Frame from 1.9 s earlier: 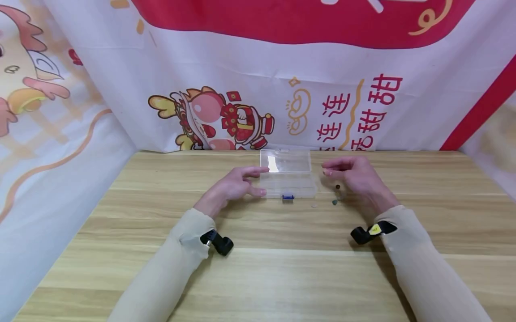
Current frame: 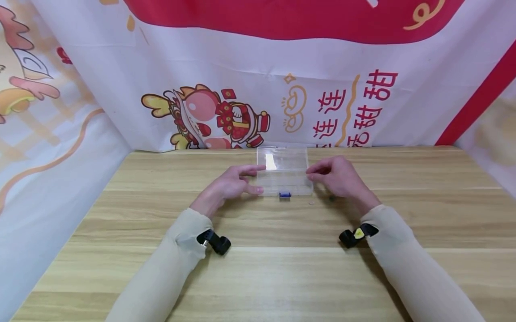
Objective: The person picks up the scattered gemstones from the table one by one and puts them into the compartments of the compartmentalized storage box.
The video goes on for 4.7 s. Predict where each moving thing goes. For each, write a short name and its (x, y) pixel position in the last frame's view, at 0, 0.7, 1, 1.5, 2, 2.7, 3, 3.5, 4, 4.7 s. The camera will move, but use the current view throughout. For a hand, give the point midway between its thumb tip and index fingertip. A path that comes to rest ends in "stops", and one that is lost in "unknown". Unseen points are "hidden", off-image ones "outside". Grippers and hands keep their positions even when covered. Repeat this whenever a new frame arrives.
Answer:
dark red gemstone: (335, 184) (335, 184) (335, 184) (335, 184) (335, 184) (335, 184) (335, 184) (333, 183) (332, 183) (325, 173)
right hand: (304, 175) (304, 175) (304, 175) (316, 169) (326, 173) (329, 181) (329, 182) (328, 182) (328, 182) (321, 174)

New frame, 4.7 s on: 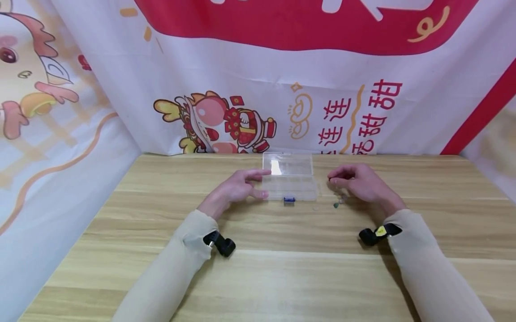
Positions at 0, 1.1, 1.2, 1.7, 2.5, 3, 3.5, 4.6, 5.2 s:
dark red gemstone: (330, 179) (317, 171) (316, 172) (309, 175) (302, 178) (300, 180) (301, 181) (300, 181) (298, 187)
right hand: (325, 180) (313, 171) (311, 171) (305, 174) (298, 179) stops

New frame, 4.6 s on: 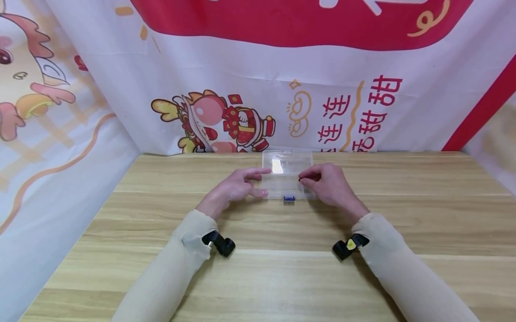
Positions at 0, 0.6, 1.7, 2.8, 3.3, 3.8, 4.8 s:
right hand: (296, 179) (297, 179) (327, 180) (331, 188) (330, 190) (328, 190) (327, 186)

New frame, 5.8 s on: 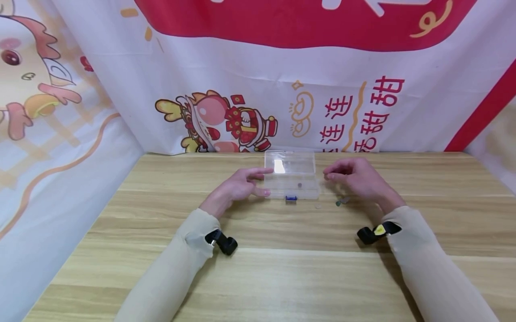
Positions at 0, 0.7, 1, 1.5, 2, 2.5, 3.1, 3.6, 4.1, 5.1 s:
amber gemstone: (325, 174) (314, 170) (308, 172) (302, 172) (295, 174) (290, 176) (289, 177) (289, 177) (289, 177) (288, 186)
right hand: (322, 175) (310, 172) (305, 173) (299, 173) (292, 175) (289, 177) (286, 177) (286, 178) (286, 178) (311, 168)

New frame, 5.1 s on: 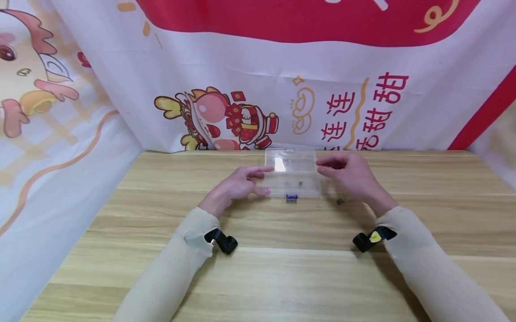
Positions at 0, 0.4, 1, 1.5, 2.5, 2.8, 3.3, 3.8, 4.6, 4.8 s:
pale translucent gemstone: hidden hidden (348, 196) (347, 197) (343, 188) (332, 181) (316, 175) (304, 171) (285, 173) (281, 174)
right hand: (313, 166) (331, 178) (342, 195) (342, 197) (338, 187) (328, 180) (313, 176) (302, 171) (283, 173) (279, 175)

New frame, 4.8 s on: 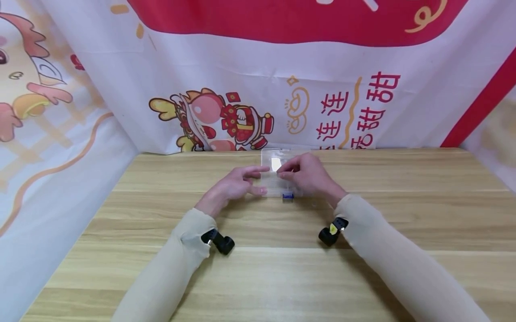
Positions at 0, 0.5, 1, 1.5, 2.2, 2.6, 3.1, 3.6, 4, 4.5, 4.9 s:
right hand: (275, 175) (268, 176) (267, 177) (266, 177) (267, 176) (271, 172) (295, 173) (317, 178) (330, 186) (331, 192) (331, 194)

